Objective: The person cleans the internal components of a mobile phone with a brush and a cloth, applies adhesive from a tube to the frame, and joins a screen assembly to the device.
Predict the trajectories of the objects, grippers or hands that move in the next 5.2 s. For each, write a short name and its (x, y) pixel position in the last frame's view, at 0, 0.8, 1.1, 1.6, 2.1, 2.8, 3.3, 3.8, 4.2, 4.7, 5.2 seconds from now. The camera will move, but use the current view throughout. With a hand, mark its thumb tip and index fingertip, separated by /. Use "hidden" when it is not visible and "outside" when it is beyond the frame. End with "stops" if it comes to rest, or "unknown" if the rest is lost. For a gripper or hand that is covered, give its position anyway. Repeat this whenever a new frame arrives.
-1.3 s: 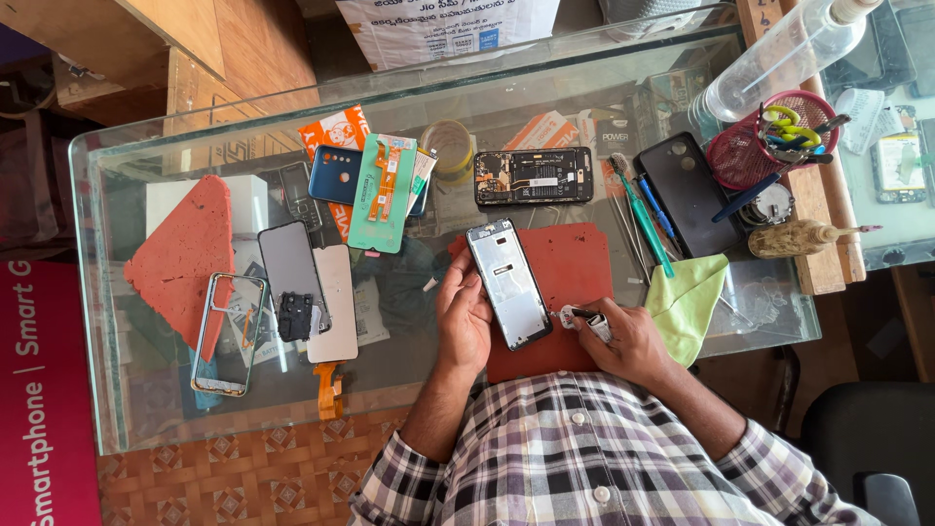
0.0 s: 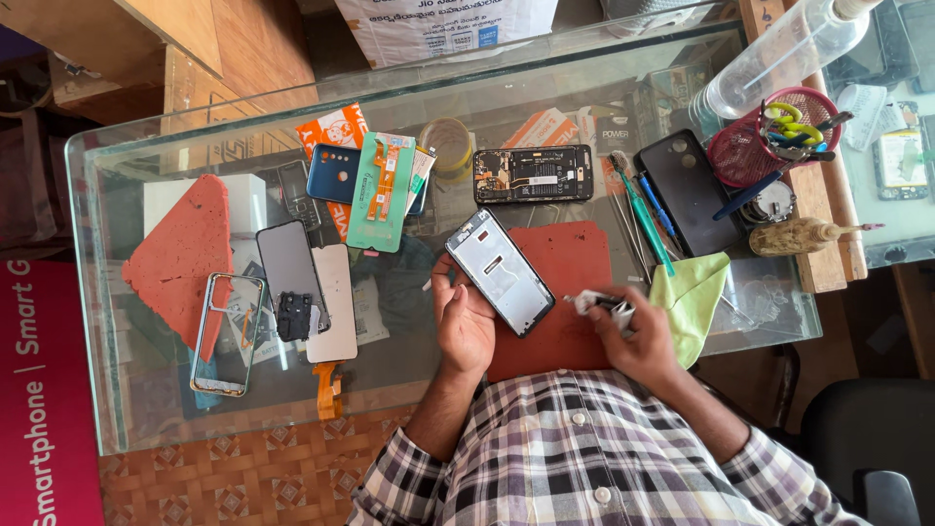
phone frame with silver metal plate: (500, 272) (502, 272) (502, 272) (502, 272) (503, 271) (503, 272) (503, 271) (503, 270) (503, 271) (503, 269) (532, 283)
crumpled adhesive tube: (603, 307) (588, 320) (588, 319) (589, 318) (590, 317) (589, 316) (590, 318) (591, 315) (591, 312) (606, 301) (665, 276)
left hand: (459, 291)/(456, 246) (464, 293)/(458, 250) (465, 294)/(458, 249) (465, 295)/(459, 249) (466, 295)/(458, 248) (466, 295)/(459, 247) (466, 294)/(459, 248) (465, 294)/(459, 248) (466, 294)/(459, 249) (469, 290)/(456, 242) (458, 268)/(498, 247)
right hand: (596, 311)/(596, 296) (576, 325)/(581, 310) (578, 324)/(582, 309) (578, 321)/(583, 304) (578, 322)/(583, 303) (580, 320)/(585, 304) (578, 321)/(584, 304) (579, 317)/(585, 303) (582, 312)/(585, 297) (599, 300)/(601, 297) (665, 273)/(654, 281)

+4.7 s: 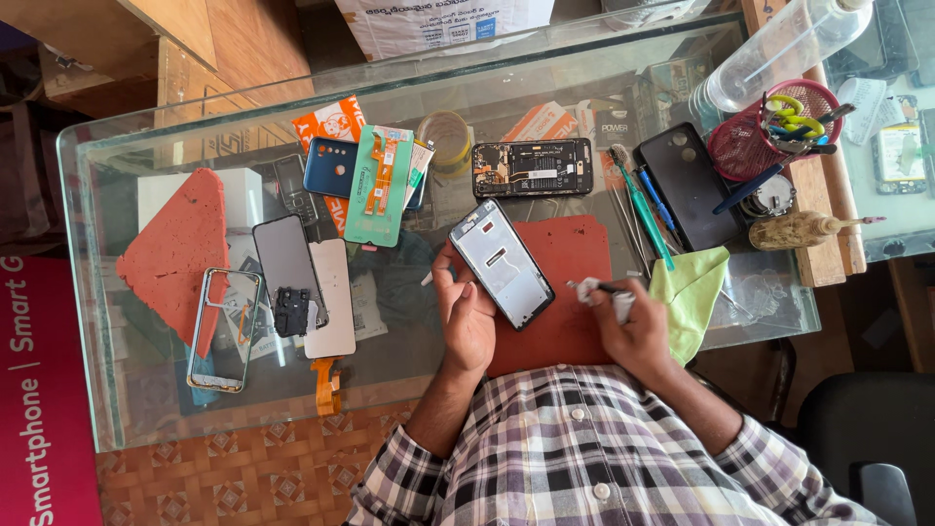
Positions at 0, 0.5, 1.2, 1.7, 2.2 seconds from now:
phone frame with silver metal plate: (501, 264) (530, 279) (549, 300) (535, 283) (537, 278)
crumpled adhesive tube: (605, 297) (665, 271) (651, 261) (646, 273) (625, 267)
left hand: (468, 286)/(453, 238) (455, 264)/(497, 243) (451, 271)/(493, 259) (430, 275)/(481, 245) (431, 263)/(481, 241)
right hand: (598, 295)/(599, 292) (664, 268)/(654, 276) (650, 256)/(637, 253) (642, 271)/(630, 275) (616, 269)/(613, 252)

